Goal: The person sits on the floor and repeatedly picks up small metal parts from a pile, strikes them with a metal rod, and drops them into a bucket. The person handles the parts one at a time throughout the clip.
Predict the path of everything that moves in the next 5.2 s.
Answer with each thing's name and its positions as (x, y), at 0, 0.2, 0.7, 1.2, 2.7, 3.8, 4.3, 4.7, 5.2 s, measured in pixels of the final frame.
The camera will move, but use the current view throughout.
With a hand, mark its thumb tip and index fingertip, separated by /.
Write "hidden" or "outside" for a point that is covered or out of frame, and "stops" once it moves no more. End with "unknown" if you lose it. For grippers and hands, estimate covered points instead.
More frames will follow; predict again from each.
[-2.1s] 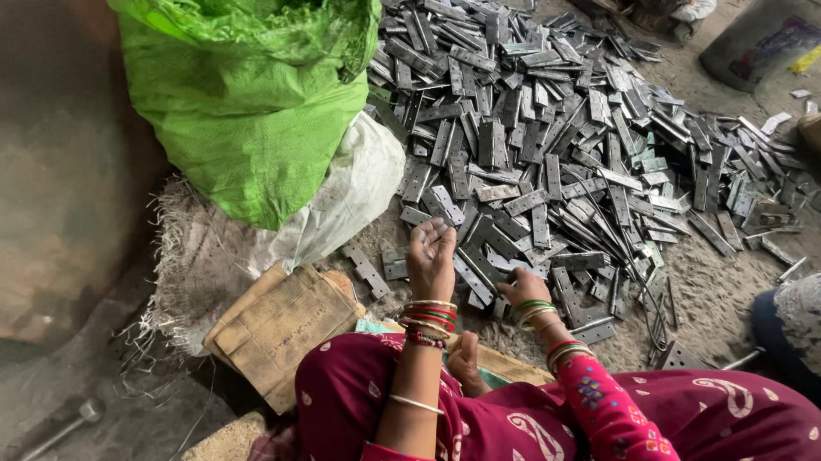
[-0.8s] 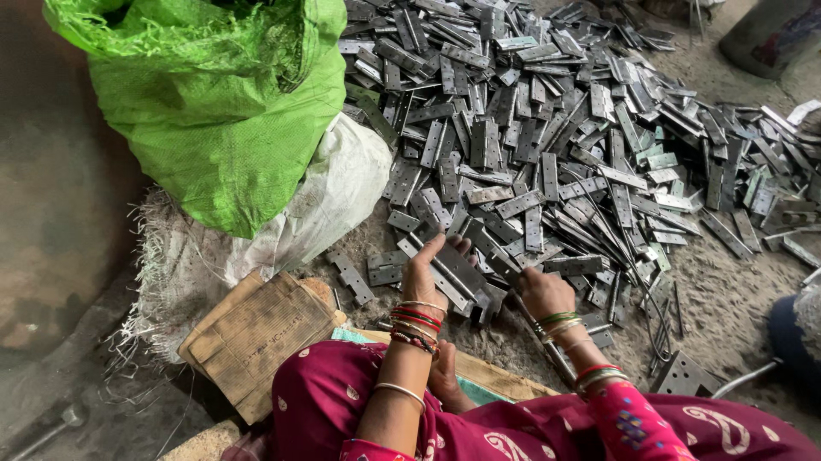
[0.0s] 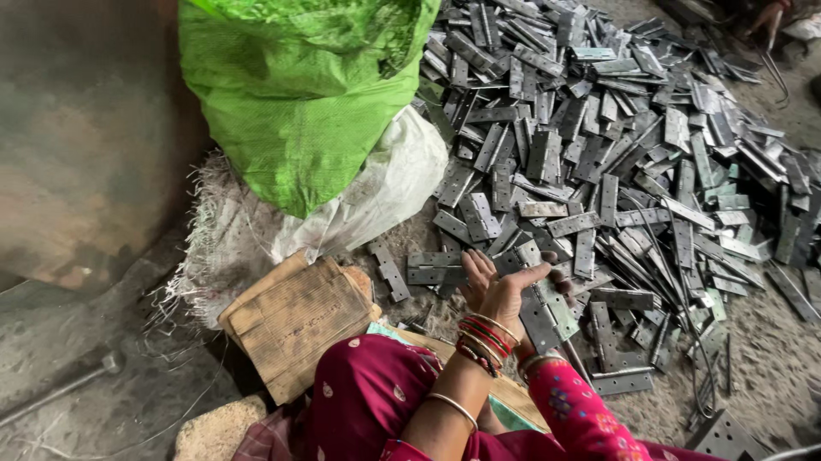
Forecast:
metal striking rod: (577, 365) (577, 365) (577, 365) (577, 365) (577, 365) (567, 356) (583, 362) (722, 318) (614, 312)
bunch of steel hinges: (536, 297) (529, 287) (496, 273) (489, 268) (485, 267) (550, 303) stops
left hand: (540, 264)/(521, 257) (520, 251)/(458, 246) (499, 239)/(464, 255) (494, 244)/(504, 246) (491, 249)/(469, 258) (568, 317)/(555, 289) (560, 320)/(551, 287) (559, 320)/(552, 293) (560, 324)/(555, 296)
right hand: (488, 262)/(476, 258) (495, 252)/(485, 244) (545, 227)/(543, 226) (515, 259)/(518, 230) (531, 269)/(540, 273) (577, 387)/(591, 380) (597, 389)/(609, 389) (705, 384)/(716, 351) (637, 374)/(640, 344)

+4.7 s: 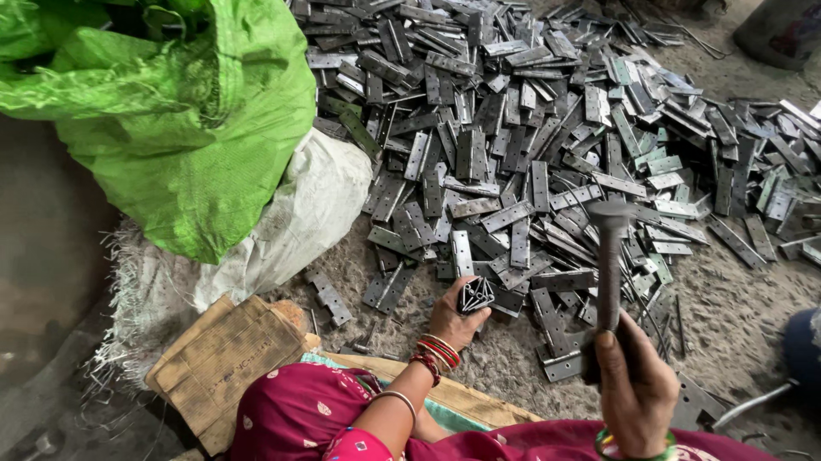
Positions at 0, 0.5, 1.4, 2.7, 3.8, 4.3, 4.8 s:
metal striking rod: (609, 282) (527, 293) (500, 307) (512, 349) (523, 354) stops
bunch of steel hinges: (475, 296) (475, 299) (472, 304) (471, 317) outside hidden hidden
left hand: (489, 308)/(479, 283) (489, 312)/(481, 286) (489, 311)/(479, 288) (481, 303)/(476, 293) (490, 304)/(493, 307) (490, 322)/(487, 319) (484, 327)/(481, 318)
right hand: (599, 348)/(606, 315) (548, 350)/(547, 320) (516, 344)/(516, 327) (524, 340)/(529, 330) outside outside outside

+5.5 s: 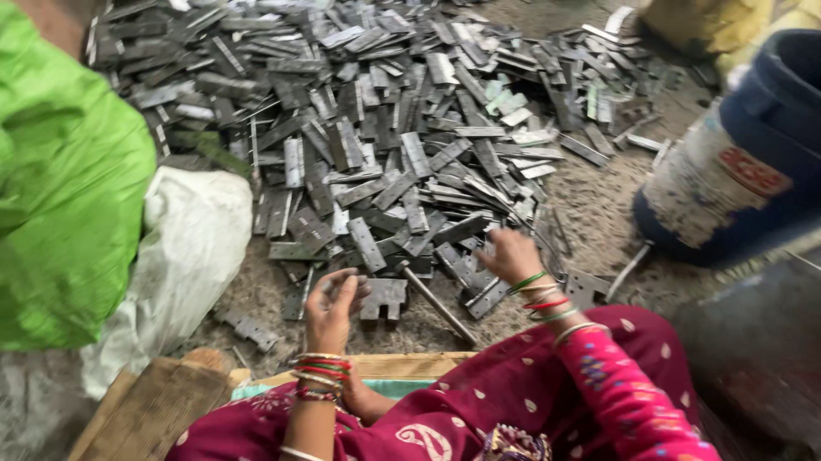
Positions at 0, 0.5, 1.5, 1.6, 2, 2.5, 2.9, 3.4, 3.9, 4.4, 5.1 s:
bunch of steel hinges: hidden (458, 239) (400, 288) (404, 291) (395, 283) (328, 272) (327, 268) (318, 275) (362, 280) (375, 282) (337, 275)
left hand: (350, 279)/(354, 272) (343, 249)/(346, 246) (392, 271)/(370, 261) (392, 271)/(370, 262) (379, 259)/(386, 261) (313, 255)/(315, 255) (314, 256)/(318, 260) (320, 259)/(321, 257) (367, 268)/(358, 276) (363, 276)/(356, 274) (340, 265)/(348, 265)
right hand: (478, 254)/(498, 247) (454, 262)/(460, 262) (418, 290)/(408, 302) (420, 285)/(409, 301) (415, 268)/(405, 271) (368, 253)/(375, 243) (367, 250)/(372, 240) (391, 286)/(398, 274) (385, 303)/(388, 285) (408, 287)/(401, 286) (439, 263)/(453, 250)

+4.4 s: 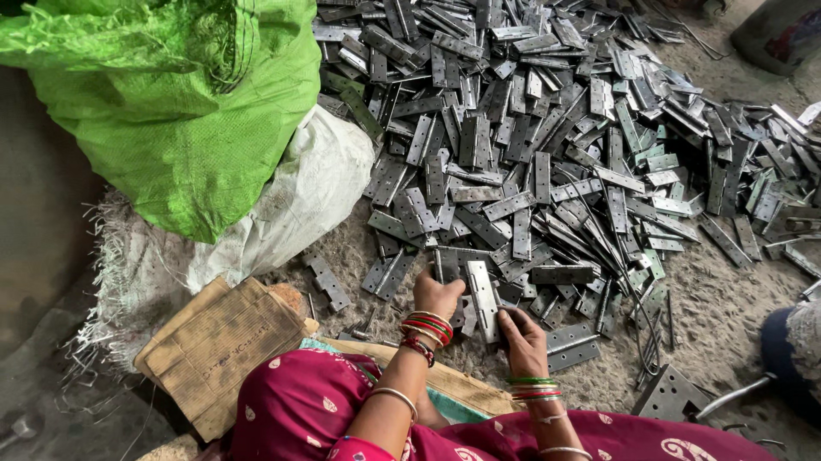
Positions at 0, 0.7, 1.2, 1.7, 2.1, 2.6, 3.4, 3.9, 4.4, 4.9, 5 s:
bunch of steel hinges: (470, 295) (441, 274) (443, 276) (452, 282) (463, 287) (475, 296) (476, 287) (480, 297) (476, 293) (473, 282) (474, 284)
left hand: (460, 284)/(453, 279) (448, 266)/(454, 268) (453, 272)/(460, 270) (472, 272)/(465, 278) (477, 271)/(461, 274) (473, 279)/(466, 272) (484, 282)/(475, 274) (488, 280)/(479, 271) (473, 259)/(461, 274) (486, 274)/(477, 264) (486, 272)/(473, 257)
right hand: (502, 315)/(492, 310) (555, 308)/(575, 300) (508, 311)/(520, 305) (480, 325)/(492, 307) (493, 312)/(484, 308) (517, 303)/(500, 312) (486, 315)/(487, 317) (517, 308)/(502, 311) (529, 254)/(531, 276) (511, 246)/(536, 241) (514, 256)/(536, 253)

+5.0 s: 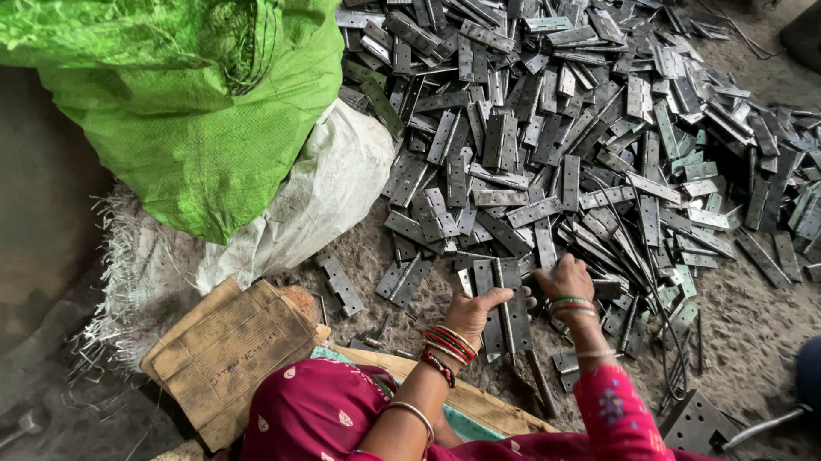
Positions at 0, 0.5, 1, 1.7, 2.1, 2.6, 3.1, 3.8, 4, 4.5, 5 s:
bunch of steel hinges: (495, 307) (472, 305) (488, 314) (490, 313) (489, 325) (482, 318) (483, 315) (474, 314) (473, 309) (481, 306) (477, 319)
left hand: (509, 295)/(496, 277) (481, 289)/(485, 279) (494, 298)/(475, 311) (505, 299)/(493, 312) (499, 299)/(495, 293) (486, 298)/(480, 313) (494, 282)/(472, 311) (483, 289)/(452, 289) (483, 289)/(453, 294) (475, 271)/(461, 286) (485, 294)/(479, 295)
right hand: (537, 272)/(561, 270) (540, 325)/(549, 323) (505, 356)/(520, 350) (502, 359)/(499, 341) (551, 293)/(555, 300) (541, 274)/(565, 286) (559, 295)/(561, 295) (491, 282)/(498, 261) (497, 269)/(504, 263) (514, 310)/(511, 305) (525, 300)/(539, 282)

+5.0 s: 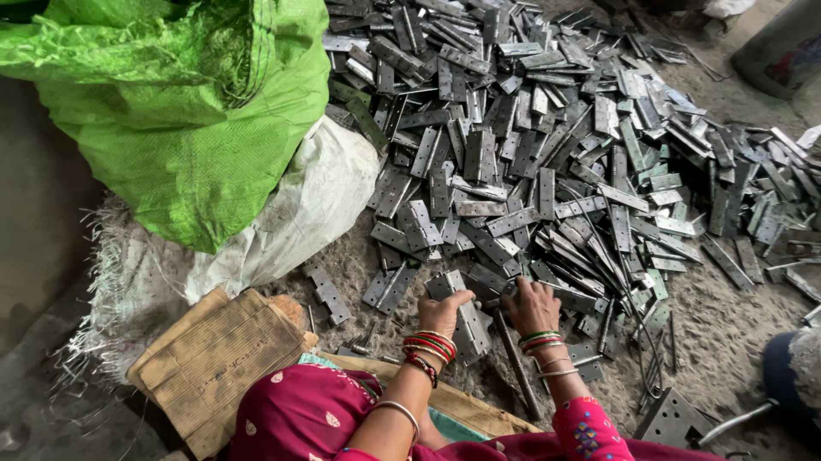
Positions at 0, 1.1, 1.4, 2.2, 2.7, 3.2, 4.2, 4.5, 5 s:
metal striking rod: (516, 365) (516, 365) (516, 365) (508, 345) (504, 350) (511, 341) (651, 308) (495, 341) (496, 311)
bunch of steel hinges: (460, 316) (467, 317) (465, 316) (471, 292) (483, 302) (479, 305) stops
left hand: (467, 292)/(461, 293) (472, 296)/(467, 295) (470, 283)/(456, 298) (493, 306)/(467, 278) (499, 315)/(479, 286) (495, 322)/(476, 291) stops
right hand: (506, 299)/(518, 282) (508, 308)/(521, 305) (534, 297)/(536, 303) (506, 359)/(519, 351) (507, 379)/(518, 372) (521, 363)/(529, 366) (611, 368)/(599, 344) (519, 363)/(512, 353) (522, 356)/(522, 342)

